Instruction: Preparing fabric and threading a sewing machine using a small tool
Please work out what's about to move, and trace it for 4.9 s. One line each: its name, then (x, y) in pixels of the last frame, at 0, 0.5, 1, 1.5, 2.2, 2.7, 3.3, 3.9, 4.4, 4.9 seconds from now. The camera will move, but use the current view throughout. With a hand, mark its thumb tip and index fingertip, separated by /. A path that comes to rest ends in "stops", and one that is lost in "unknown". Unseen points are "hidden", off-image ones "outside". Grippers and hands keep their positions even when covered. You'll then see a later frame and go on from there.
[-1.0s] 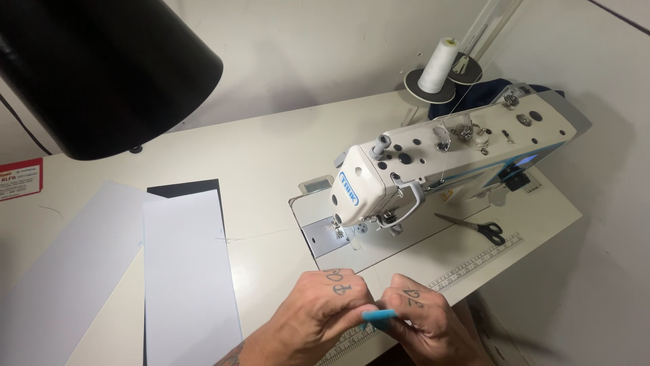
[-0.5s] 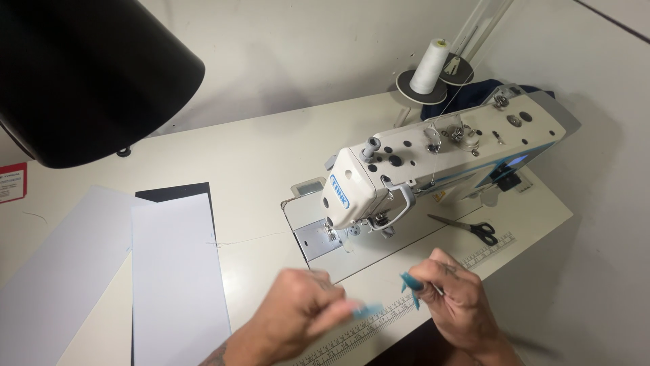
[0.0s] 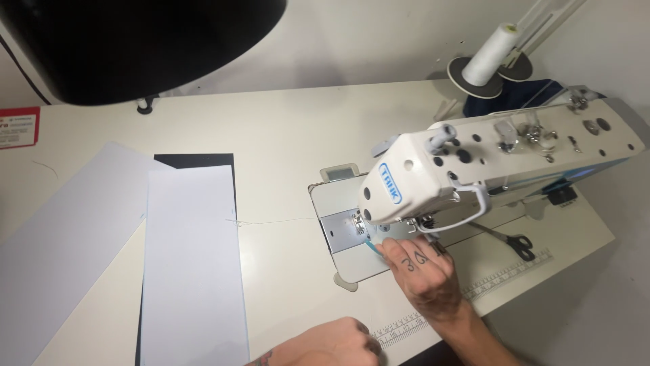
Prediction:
white sewing thread: (367, 237) (356, 223) stops
left hand: outside outside outside (368, 365)/outside (367, 365)/outside (370, 364)/outside (369, 363)/outside outside (392, 365)/(359, 338) (362, 232)/(344, 208)
right hand: (376, 246)/(384, 242) (359, 229)/(369, 228) (363, 233)/(368, 227) (365, 234)/(369, 226) (366, 234)/(367, 223) (367, 230)/(367, 219) (362, 226)/(370, 220) (362, 219)/(368, 225) (351, 220)/(371, 228) (356, 227)/(368, 221)

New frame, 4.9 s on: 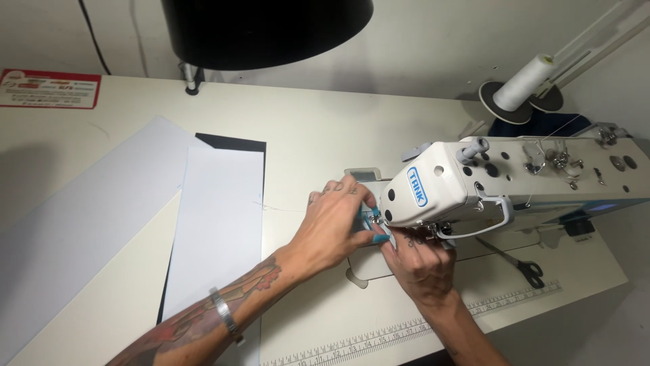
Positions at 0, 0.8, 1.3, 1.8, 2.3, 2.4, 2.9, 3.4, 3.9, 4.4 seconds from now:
left hand: (383, 234)/(369, 209) (375, 229)/(372, 215) (378, 229)/(370, 217) (374, 223)/(370, 223) (354, 224)/(349, 226) (354, 229)/(346, 229) (347, 280)/(336, 285) (342, 324)/(331, 345) outside outside
right hand: (377, 229)/(390, 225) (378, 236)/(390, 230) (384, 230)/(389, 230) (377, 233)/(392, 236) (365, 243)/(390, 228) (362, 245)/(390, 228) (397, 259)/(425, 240) (436, 275)/(429, 260) (432, 286)/(423, 270) outside

